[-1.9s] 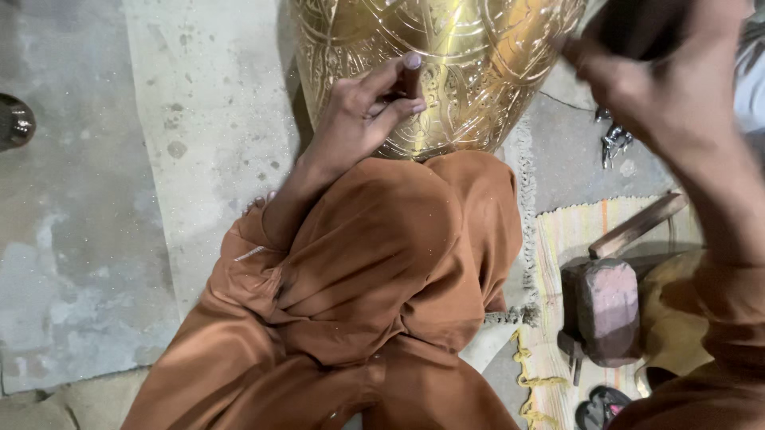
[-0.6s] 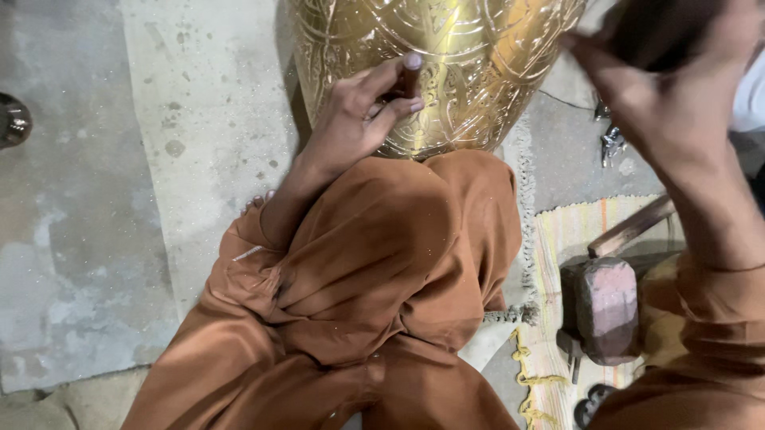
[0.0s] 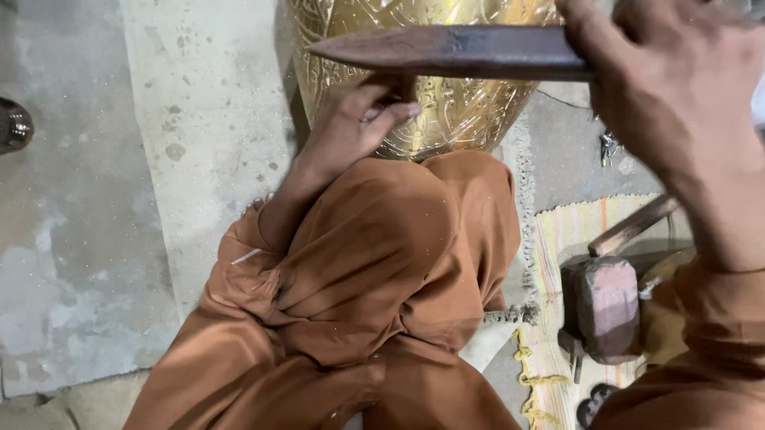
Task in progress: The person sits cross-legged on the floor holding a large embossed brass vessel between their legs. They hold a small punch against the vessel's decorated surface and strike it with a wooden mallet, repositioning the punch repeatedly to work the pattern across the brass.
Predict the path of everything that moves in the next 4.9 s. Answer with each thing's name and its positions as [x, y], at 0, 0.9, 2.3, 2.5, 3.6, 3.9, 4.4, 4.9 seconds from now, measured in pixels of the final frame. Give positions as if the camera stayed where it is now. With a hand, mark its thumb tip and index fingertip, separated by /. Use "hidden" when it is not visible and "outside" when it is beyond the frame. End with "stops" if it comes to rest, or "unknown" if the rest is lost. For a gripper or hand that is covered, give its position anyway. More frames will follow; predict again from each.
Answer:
small reddish-brown punch: [408, 90] [405, 87] [435, 106] [451, 103] [456, 104] stops
dark wooden mallet stick: [472, 51] [474, 38] [556, 88] [543, 106] [614, 113] [693, 86] [657, 111] [631, 125]
left hand: [415, 107]/[415, 78] [412, 113]/[412, 84] [433, 129]/[444, 94] [442, 131]/[474, 88] [442, 130]/[468, 98] [439, 132]/[470, 89] [440, 136]/[465, 94] [438, 135]/[463, 94]
right hand: [582, 64]/[604, 46] [590, 61]/[602, 29] [561, 150]/[604, 117] [550, 164]/[578, 140] [594, 133]/[647, 103] [602, 136]/[660, 103] [584, 138]/[636, 94] [586, 134]/[622, 115]

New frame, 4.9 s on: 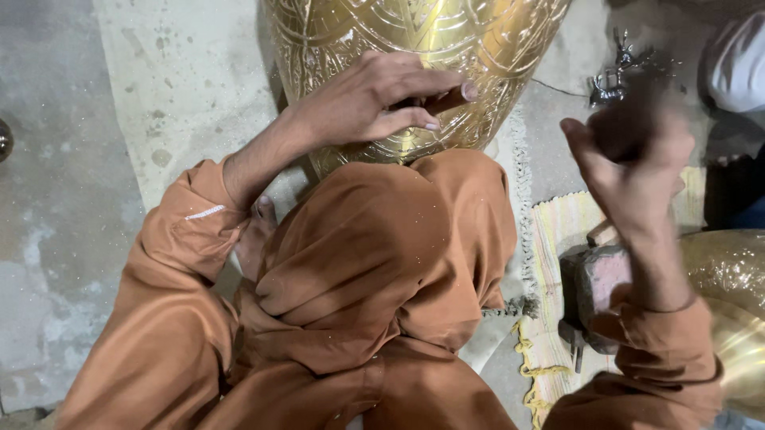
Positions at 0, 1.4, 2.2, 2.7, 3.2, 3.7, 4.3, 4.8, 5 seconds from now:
small reddish-brown punch: [447, 100] [444, 92] [441, 92] [441, 90] [381, 88] [373, 116] [368, 116] [365, 112] [374, 114]
dark wooden mallet stick: [628, 113] [556, 89] [654, 73] [642, 63] [534, 69] [474, 51] [426, 28] [422, 49] [430, 64]
left hand: [430, 130]/[454, 87] [434, 122]/[454, 87] [428, 118]/[451, 75] [431, 116]/[457, 79] [402, 104]/[394, 80] [392, 123]/[378, 108] [390, 125]/[374, 123] [389, 129]/[378, 125] [397, 135]/[393, 130]
right hand: [582, 124]/[618, 103] [604, 112]/[617, 72] [609, 113]/[618, 64] [594, 112]/[641, 71] [612, 112]/[614, 75] [587, 60]/[576, 20] [514, 50]/[514, 24] [539, 47]/[519, 16] [570, 72]/[543, 23]

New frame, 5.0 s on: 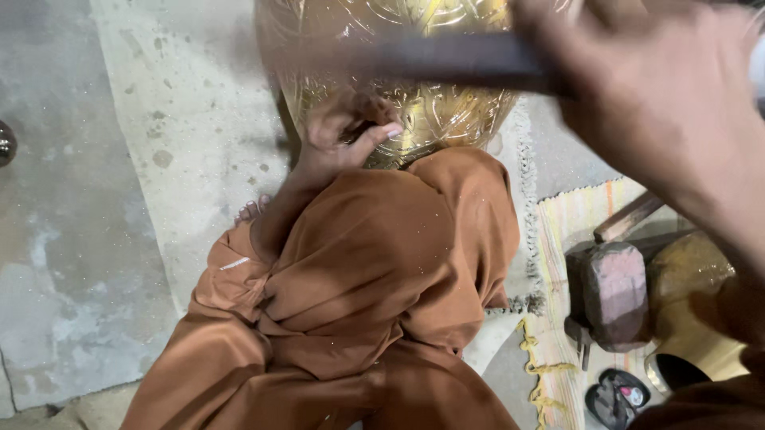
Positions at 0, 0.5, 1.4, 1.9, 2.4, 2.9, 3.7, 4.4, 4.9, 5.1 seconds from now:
small reddish-brown punch: [375, 111] [416, 88] [414, 96] [412, 105] [413, 105] [457, 125] [450, 128] [444, 124] [349, 49] [229, 97]
dark wooden mallet stick: [430, 60] [538, 59] [627, 63] [677, 67] [619, 84] [539, 91] [656, 153] [659, 135] [621, 100] [595, 140]
left hand: [399, 132]/[394, 127] [421, 122]/[435, 69] [418, 124]/[422, 76] [413, 129]/[422, 87] [413, 128]/[417, 97] [433, 151]/[475, 107] [427, 149]/[472, 113] [421, 148]/[458, 106] [375, 92]/[370, 58] [274, 136]/[254, 90]
right hand: [575, 66]/[546, 16] [599, 104]/[606, 79] [555, 92]/[582, 37] [619, 113]/[657, 64] [590, 102]/[624, 44] [535, 151]/[560, 128] [591, 125]/[666, 98] [554, 135]/[603, 97] [543, 164]/[572, 149] [522, 192]/[547, 177]

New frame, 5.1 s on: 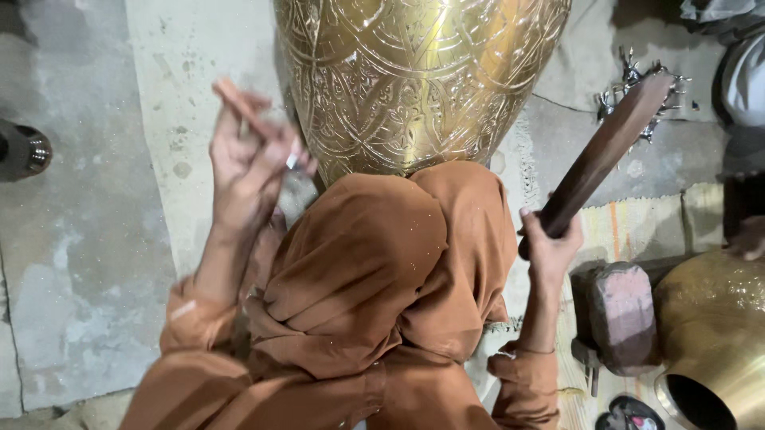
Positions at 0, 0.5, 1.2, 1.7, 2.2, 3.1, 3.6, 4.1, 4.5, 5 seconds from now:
small reddish-brown punch: [247, 113] [289, 140] [292, 133] [278, 91] [392, 1] [431, 30] [434, 29] [437, 28] [445, 31] [455, 33]
dark wooden mallet stick: [598, 161] [597, 157] [581, 148] [602, 137] [676, 99] [567, 16] outside outside outside outside
left hand: [286, 149]/[270, 108] [304, 157]/[299, 123] [304, 150]/[302, 110] [295, 112]/[292, 89] [415, 47]/outside [445, 57]/outside [443, 54]/[438, 7] [445, 58]/outside [446, 58]/[452, 2] [450, 66]/[460, 12]
right hand: [526, 211]/[551, 197] [520, 210]/[538, 197] [509, 203]/[529, 186] [523, 194]/[544, 175] [585, 184]/[607, 148] [594, 83]/outside [639, 18]/outside [641, 49]/outside [634, 56]/outside [653, 39]/outside

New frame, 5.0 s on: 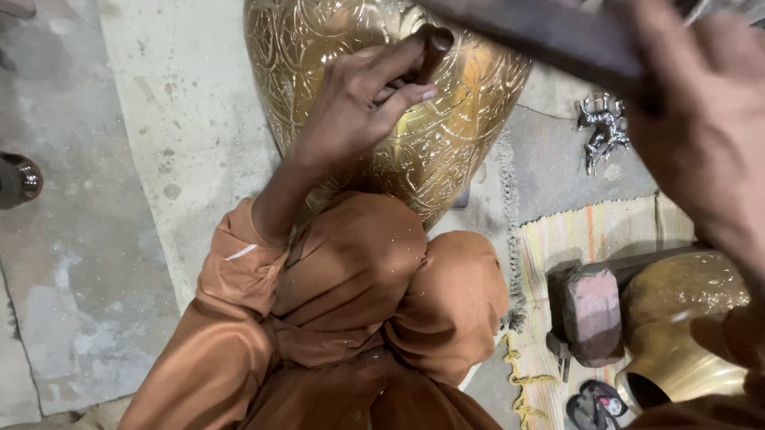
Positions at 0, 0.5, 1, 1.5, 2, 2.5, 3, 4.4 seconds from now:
small reddish-brown punch: [432, 60] [449, 45] [452, 48] [429, 49] [420, 73] [423, 63] [417, 66] [501, 74]
dark wooden mallet stick: [544, 36] [544, 50] [663, 38] [563, 43] [645, 46] [538, 37] [476, 24] [602, 164]
left hand: [428, 90]/[435, 41] [443, 78]/[460, 12] [444, 79]/[462, 22] [433, 84]/[427, 23] [423, 97]/[421, 60] [423, 89]/[433, 37] [417, 92]/[420, 48] [469, 107]/[536, 65]
right hand: [612, 85]/outside [603, 108]/[613, 44] [624, 72]/[624, 7] [628, 96]/[657, 9] [598, 76]/[626, 34] [605, 83]/[607, 20] [589, 72]/[605, 15] [548, 178]/[606, 165]

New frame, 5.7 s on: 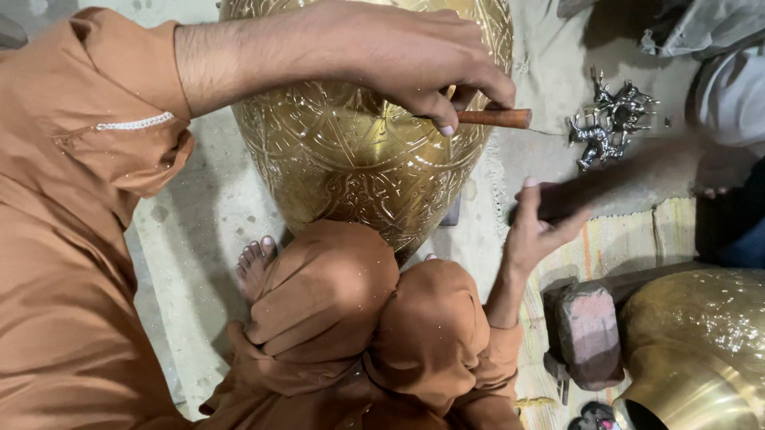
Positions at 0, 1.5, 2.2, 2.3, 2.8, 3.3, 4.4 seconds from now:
small reddish-brown punch: [484, 118] [471, 140] [471, 136] [475, 129] [475, 129] [488, 102] [488, 110]
dark wooden mallet stick: [616, 179] [595, 196] [531, 160] [562, 169] [538, 164] [504, 143] [614, 171]
left hand: [446, 139]/[500, 108] [431, 147]/[463, 137] [435, 149]/[486, 132] [437, 149]/[489, 128] [451, 145]/[505, 129] [458, 130]/[505, 96] [458, 135]/[503, 102]
right hand: [531, 184]/[587, 175] [517, 200]/[575, 191] [514, 196]/[561, 181] [512, 190]/[555, 181] [494, 194]/[513, 191] [481, 188]/[519, 169] [533, 185]/[592, 178]

